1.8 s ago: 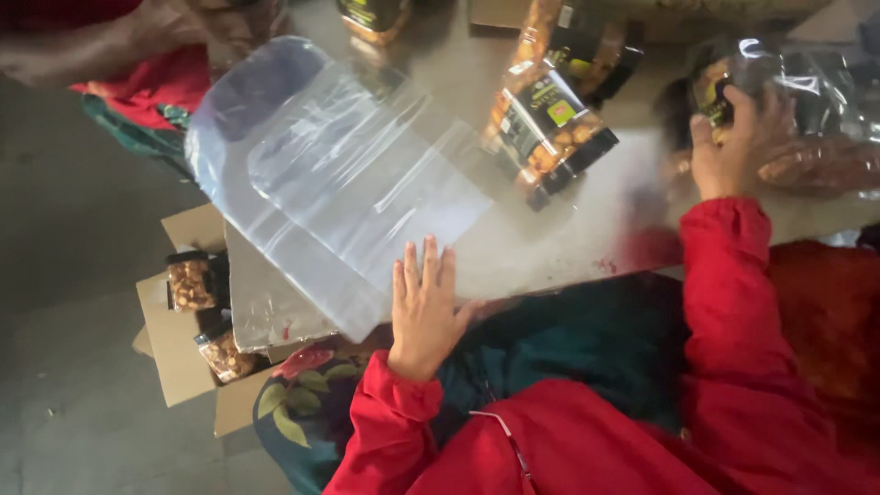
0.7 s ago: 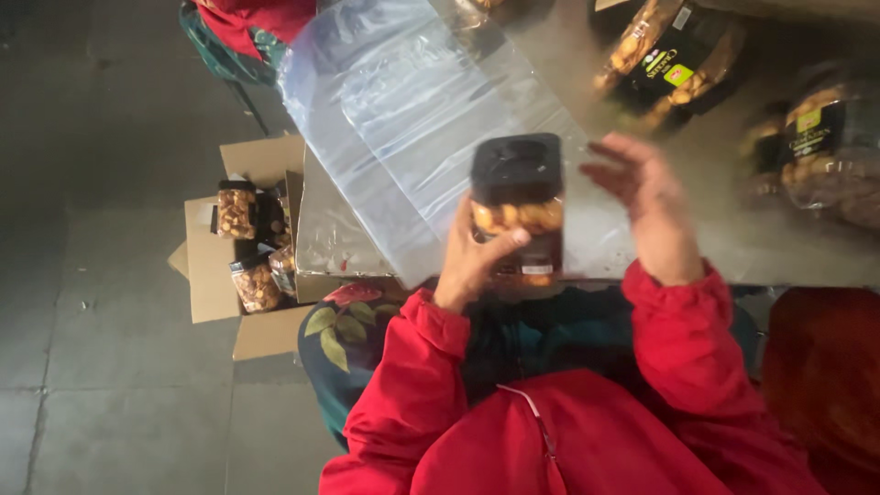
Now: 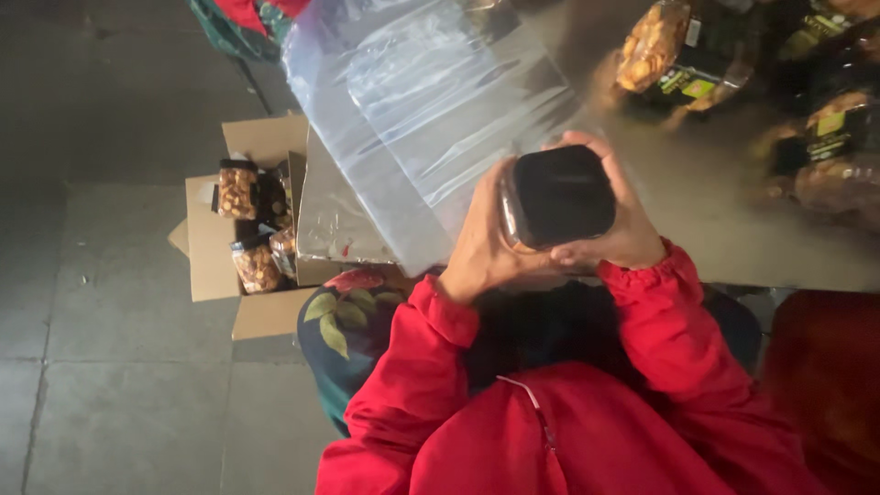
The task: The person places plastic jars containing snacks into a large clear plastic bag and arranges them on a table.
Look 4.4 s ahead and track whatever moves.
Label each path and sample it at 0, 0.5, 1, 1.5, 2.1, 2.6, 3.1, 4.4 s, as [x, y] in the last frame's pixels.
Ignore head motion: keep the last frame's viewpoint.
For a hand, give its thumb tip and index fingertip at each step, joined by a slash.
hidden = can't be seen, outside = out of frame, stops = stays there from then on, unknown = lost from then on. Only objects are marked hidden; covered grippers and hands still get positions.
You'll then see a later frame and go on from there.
clear snack jar with black lid: [555, 202] [563, 201] [557, 195] [572, 192] [559, 198] [557, 227] [564, 189] [556, 187]
left hand: [560, 254]/[508, 157] [564, 252]/[521, 163] [560, 255]/[509, 147] [573, 236]/[519, 151] [548, 264]/[528, 148] [542, 282]/[531, 168] [563, 230]/[519, 141] [550, 243]/[524, 142]
right hand: [556, 260]/[572, 136] [549, 251]/[584, 138] [555, 254]/[583, 124] [537, 235]/[599, 136] [567, 267]/[569, 127] [545, 285]/[551, 174] [529, 234]/[581, 143] [548, 248]/[572, 102]

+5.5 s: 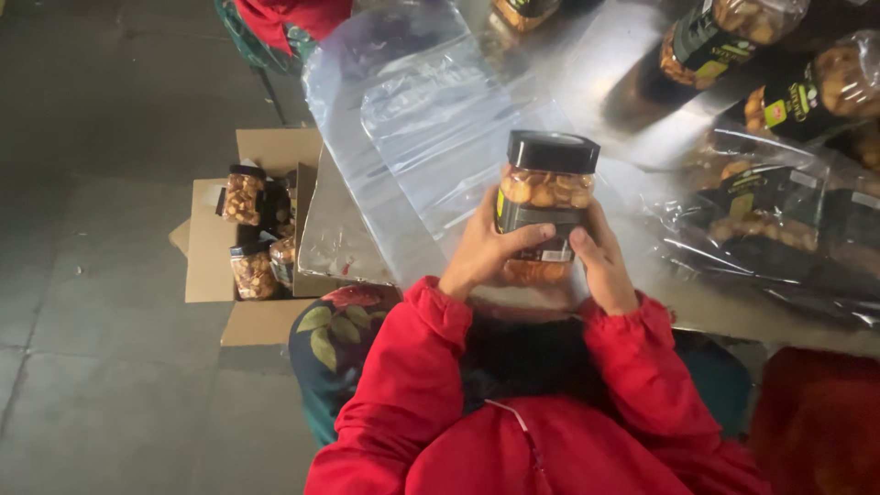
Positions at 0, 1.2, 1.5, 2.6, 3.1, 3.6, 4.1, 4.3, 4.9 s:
clear snack jar with black lid: [545, 203] [544, 196] [525, 200] [561, 214] [557, 216] [571, 224] [577, 213] [567, 208] [573, 223]
left hand: [546, 231]/[521, 177] [554, 244]/[491, 166] [546, 236]/[484, 179] [564, 254]/[530, 176] [559, 265]/[535, 172] [572, 273]/[552, 183] [594, 265]/[550, 174] [578, 265]/[544, 170] [576, 274]/[553, 177]
right hand: [579, 228]/[570, 186] [595, 175]/[575, 158] [588, 172]/[571, 172] [533, 246]/[584, 189] [550, 265]/[585, 157] [555, 269]/[603, 206] [591, 230]/[621, 170] [670, 222]/[637, 164] [555, 274]/[621, 147]

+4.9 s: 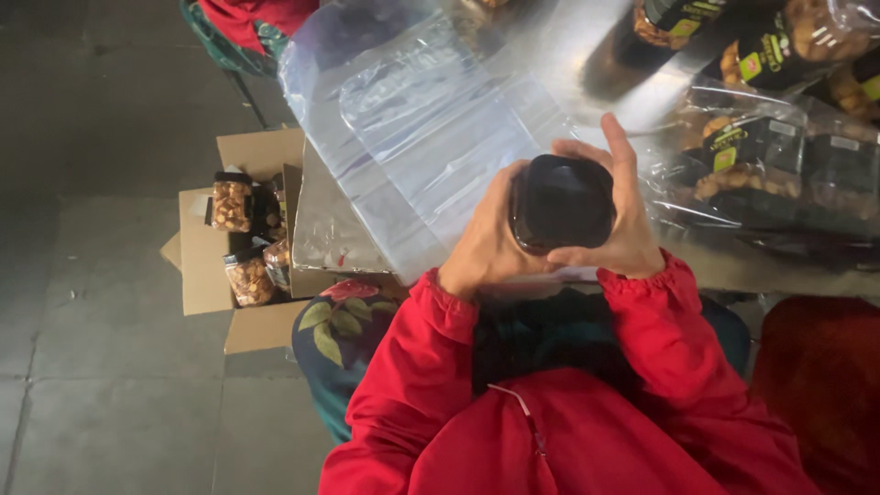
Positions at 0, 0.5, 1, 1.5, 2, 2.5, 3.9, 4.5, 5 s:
clear snack jar with black lid: [560, 206] [555, 217] [564, 208] [560, 200] [538, 201] [542, 197] [539, 216] [536, 208] [525, 192]
left hand: [568, 258]/[535, 161] [552, 274]/[540, 168] [570, 255]/[540, 162] [567, 244]/[533, 163] [557, 247]/[510, 158] [552, 251]/[503, 161] [549, 255]/[541, 182] [541, 245]/[536, 179] [537, 236]/[516, 151]
right hand: [546, 260]/[603, 122] [545, 265]/[573, 170] [543, 251]/[586, 165] [531, 241]/[584, 170] [568, 237]/[614, 141] [545, 236]/[555, 125] [577, 230]/[589, 179] [571, 225]/[589, 167] [655, 189]/[593, 151]

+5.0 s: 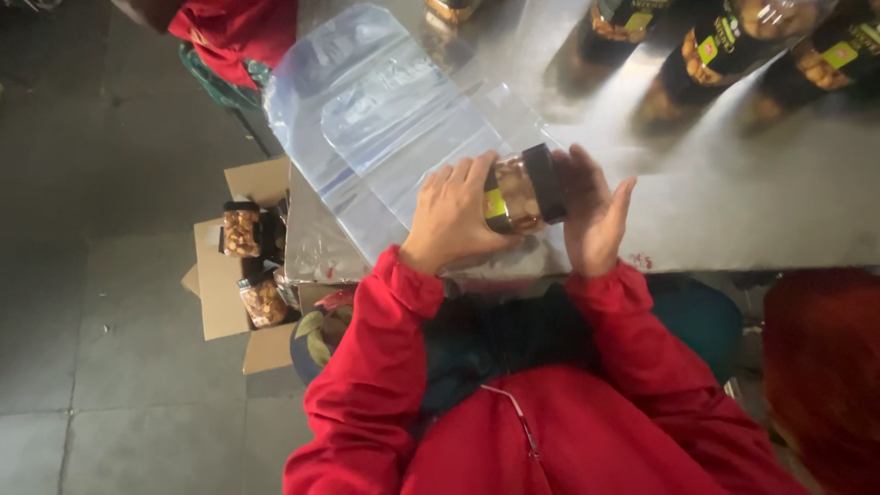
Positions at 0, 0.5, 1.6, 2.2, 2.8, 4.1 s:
clear snack jar with black lid: [506, 195] [524, 189] [544, 168] [524, 188] [528, 195] [535, 180]
left hand: [522, 238]/[493, 157] [528, 235]/[514, 147] [550, 221]/[493, 163] [549, 215]/[493, 160] [549, 221]/[498, 165] [517, 215]/[498, 166]
right hand: [636, 181]/[573, 149] [526, 251]/[569, 162] [548, 206]/[552, 172] [509, 165]/[530, 67] [500, 176]/[513, 101] [534, 195]/[580, 135]

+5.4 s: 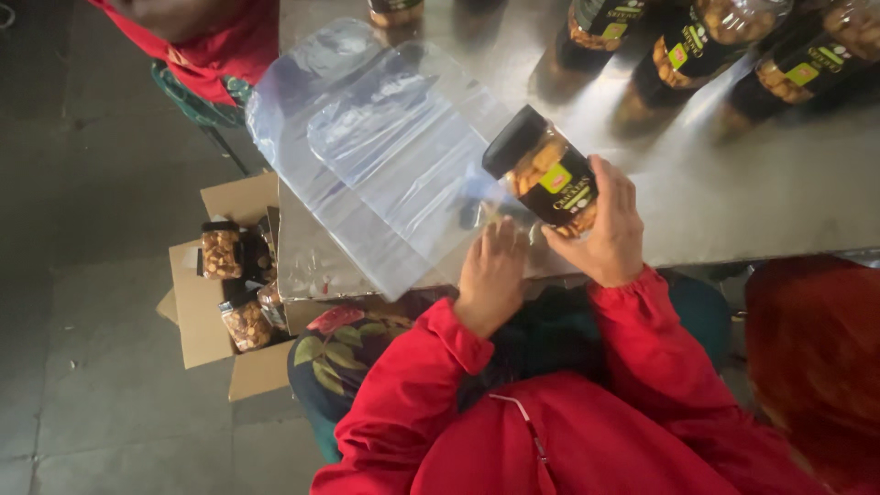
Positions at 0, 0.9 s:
clear snack jar with black lid: [547, 175] [529, 187]
left hand: [527, 283]/[524, 230] [519, 276]/[519, 275]
right hand: [550, 224]/[593, 155] [536, 225]/[580, 171]

